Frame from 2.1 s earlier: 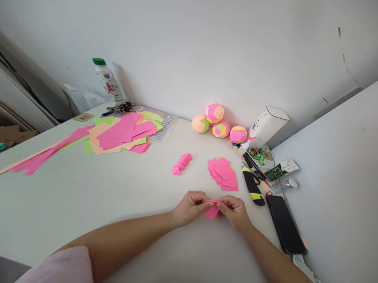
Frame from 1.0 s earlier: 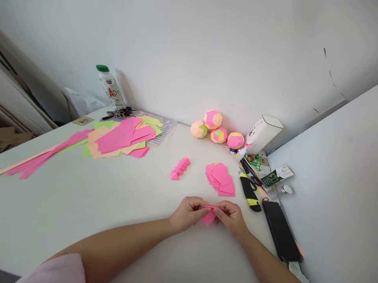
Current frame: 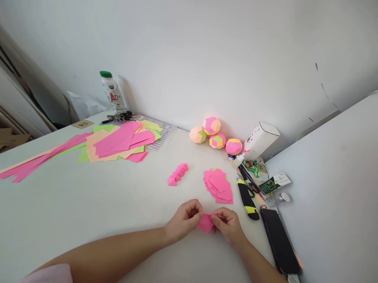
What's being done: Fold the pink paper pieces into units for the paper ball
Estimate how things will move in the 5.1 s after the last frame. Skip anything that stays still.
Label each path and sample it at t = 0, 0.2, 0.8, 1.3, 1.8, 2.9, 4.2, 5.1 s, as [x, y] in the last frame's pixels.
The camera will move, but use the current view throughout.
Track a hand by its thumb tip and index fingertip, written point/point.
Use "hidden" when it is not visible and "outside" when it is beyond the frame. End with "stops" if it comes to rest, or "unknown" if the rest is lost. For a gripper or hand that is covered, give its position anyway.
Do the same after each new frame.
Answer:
left hand: [205, 215]/[201, 218] [208, 220]/[203, 222] [205, 222]/[201, 223] [204, 217]/[201, 217] [206, 217]/[200, 220] [204, 208]/[200, 215] [203, 216]/[211, 210] [208, 220]/[213, 217]
right hand: [211, 217]/[209, 220] [208, 219]/[208, 223] [209, 219]/[210, 224] [215, 213]/[216, 218] [218, 211]/[220, 217] [212, 216]/[215, 222] [213, 216]/[216, 223] [212, 217]/[213, 218]

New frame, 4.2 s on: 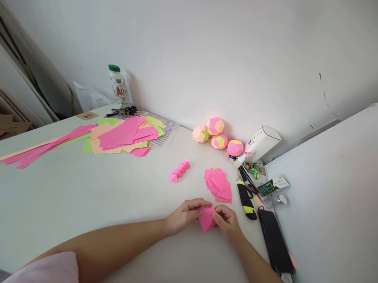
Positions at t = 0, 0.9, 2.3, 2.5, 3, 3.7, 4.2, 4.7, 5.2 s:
left hand: [205, 212]/[212, 208] [208, 217]/[213, 215] [207, 216]/[208, 224] [206, 216]/[207, 224] [207, 215]/[208, 222] [211, 214]/[208, 215] [210, 213]/[205, 215] [210, 211]/[203, 214] [206, 207]/[200, 209]
right hand: [213, 213]/[215, 220] [212, 215]/[213, 215] [211, 215]/[211, 216] [211, 215]/[210, 216] [216, 210]/[212, 216] [210, 215]/[205, 212] stops

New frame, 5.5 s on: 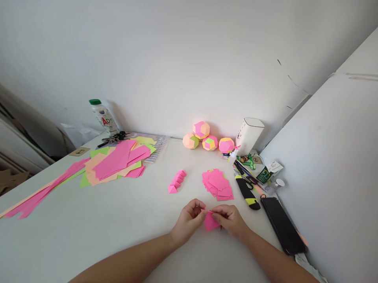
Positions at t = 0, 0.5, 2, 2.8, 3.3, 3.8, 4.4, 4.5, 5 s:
small pink paper piece: [210, 220] [210, 224] [212, 217] [211, 212] [207, 216] stops
left hand: [207, 210]/[204, 212] [207, 216]/[205, 219] [208, 210]/[204, 216] [204, 202]/[202, 204] [203, 205]/[202, 202] [208, 212]/[208, 208] [209, 215]/[210, 207] stops
right hand: [212, 215]/[207, 215] [211, 217]/[207, 219] [217, 209]/[218, 211] [216, 208]/[213, 207] [213, 214]/[212, 207] [212, 215]/[210, 210] stops

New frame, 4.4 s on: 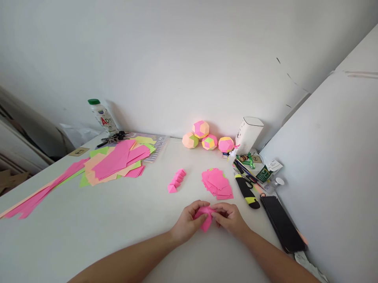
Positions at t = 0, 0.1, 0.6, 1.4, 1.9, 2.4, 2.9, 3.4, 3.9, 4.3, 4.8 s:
small pink paper piece: [206, 215] [206, 216] [206, 217] [205, 216] [207, 217] [208, 218] [207, 218] [208, 219] [208, 224] [211, 221] [212, 212]
left hand: [208, 214]/[209, 206] [209, 214]/[209, 206] [210, 215]/[210, 209] [209, 212]/[208, 207] [208, 213]/[206, 217] [208, 213]/[207, 217] [208, 214]/[207, 218] [209, 214]/[208, 218] [209, 216]/[200, 223] [205, 208]/[195, 222] [206, 207]/[206, 214]
right hand: [212, 214]/[209, 210] [212, 214]/[209, 210] [212, 214]/[209, 211] [210, 218]/[206, 214] [211, 215]/[207, 216] [210, 215]/[207, 217] [210, 215]/[207, 217] [211, 216]/[211, 220] [211, 220]/[212, 227] [214, 217]/[218, 222] [214, 212]/[215, 216]

